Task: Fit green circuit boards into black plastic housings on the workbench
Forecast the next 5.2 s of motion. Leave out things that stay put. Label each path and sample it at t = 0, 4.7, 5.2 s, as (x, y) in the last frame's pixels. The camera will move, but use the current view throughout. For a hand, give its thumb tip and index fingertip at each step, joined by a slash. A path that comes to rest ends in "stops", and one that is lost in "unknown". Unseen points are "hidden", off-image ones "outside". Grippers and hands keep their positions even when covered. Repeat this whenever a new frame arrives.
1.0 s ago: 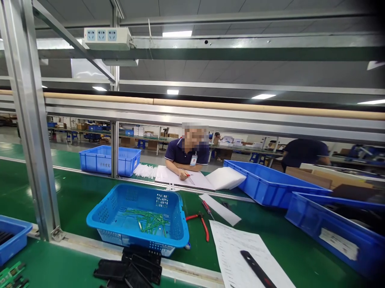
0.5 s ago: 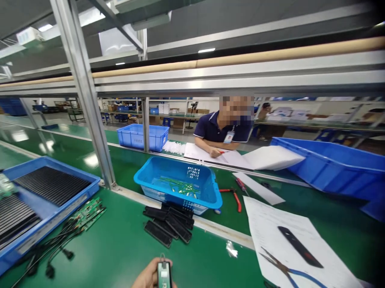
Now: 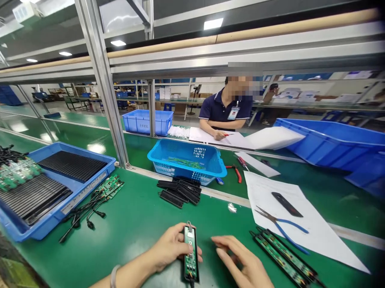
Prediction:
left hand: (198, 251)/(195, 231) (201, 253)/(196, 231) (198, 242)/(190, 216)

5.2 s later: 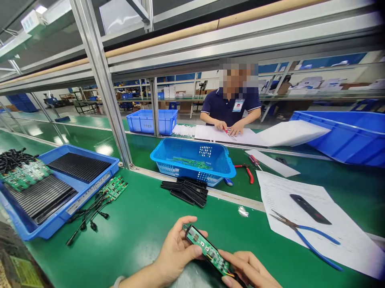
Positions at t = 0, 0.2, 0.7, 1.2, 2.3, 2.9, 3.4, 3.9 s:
green circuit board in black housing with cable: (209, 251) (208, 251) (202, 254) (197, 244) (196, 249) (206, 287) (204, 287) (201, 260)
left hand: (203, 250)/(194, 220) (206, 251)/(191, 217) (209, 251)/(189, 219) (200, 240)/(187, 219) (200, 245)/(189, 218) outside/(219, 253) outside/(224, 271) (206, 251)/(196, 236)

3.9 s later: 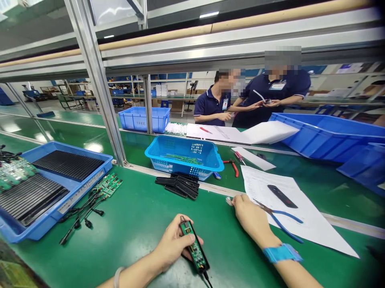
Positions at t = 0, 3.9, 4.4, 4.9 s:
green circuit board in black housing with cable: (194, 246) (271, 247) stops
left hand: (199, 236)/(190, 225) (193, 229)/(179, 201) (192, 225)/(185, 208) (195, 229)/(184, 210)

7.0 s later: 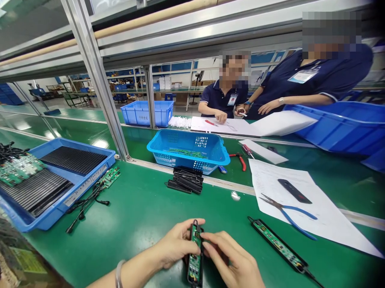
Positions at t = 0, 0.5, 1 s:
left hand: (199, 254)/(204, 223) (202, 263)/(209, 227) (202, 249)/(201, 221)
right hand: (208, 246)/(201, 242) (211, 250)/(199, 243) (217, 219)/(216, 228)

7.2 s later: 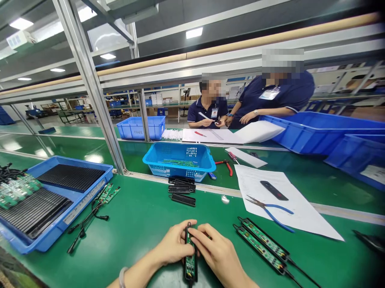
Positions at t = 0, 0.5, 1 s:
green circuit board in black housing with cable: (190, 255) (190, 256) (187, 240)
right hand: (197, 238)/(189, 233) (193, 240)/(189, 242) (186, 236)/(189, 233)

